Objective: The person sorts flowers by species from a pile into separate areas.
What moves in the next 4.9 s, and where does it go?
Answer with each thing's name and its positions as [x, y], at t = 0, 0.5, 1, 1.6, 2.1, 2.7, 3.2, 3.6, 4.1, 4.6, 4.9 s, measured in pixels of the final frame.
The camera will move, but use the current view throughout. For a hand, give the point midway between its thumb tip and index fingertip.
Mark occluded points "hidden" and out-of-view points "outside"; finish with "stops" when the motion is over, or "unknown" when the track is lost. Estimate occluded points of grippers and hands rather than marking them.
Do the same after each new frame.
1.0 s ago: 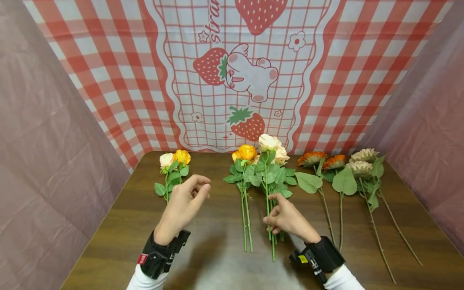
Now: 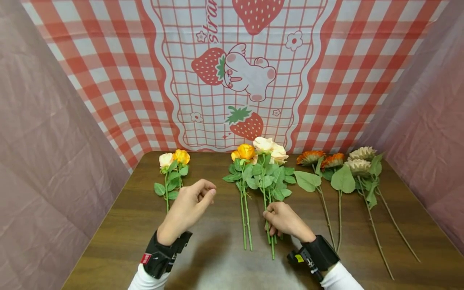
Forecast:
orange rose: [181, 173] [181, 173] [181, 173] [181, 173] [181, 173] [181, 173] [189, 175] [206, 159] [262, 173] stops
left hand: [221, 190] [222, 192] [223, 194] [224, 196] [198, 196] [185, 200] [187, 203] [200, 194] [245, 218] [256, 226] [257, 228]
right hand: [268, 216] [265, 218] [264, 215] [263, 216] [272, 207] [268, 209] [266, 210] [260, 214] [257, 204] [257, 210] [256, 212]

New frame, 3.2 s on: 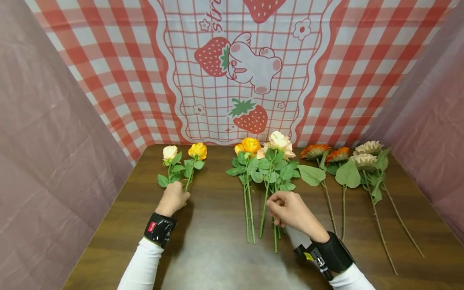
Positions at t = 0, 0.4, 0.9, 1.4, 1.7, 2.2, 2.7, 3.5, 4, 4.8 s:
orange rose: [192, 169] [209, 154] [267, 169] [267, 170] [265, 172] [261, 168] [242, 165] [232, 173] stops
left hand: [190, 197] [203, 189] [249, 213] [260, 221] [260, 223] [254, 216] [242, 207] [227, 198] [220, 200] [179, 221]
right hand: [270, 205] [263, 209] [261, 199] [261, 206] [260, 208] [256, 201] [254, 189] [239, 192] [237, 197] [233, 223]

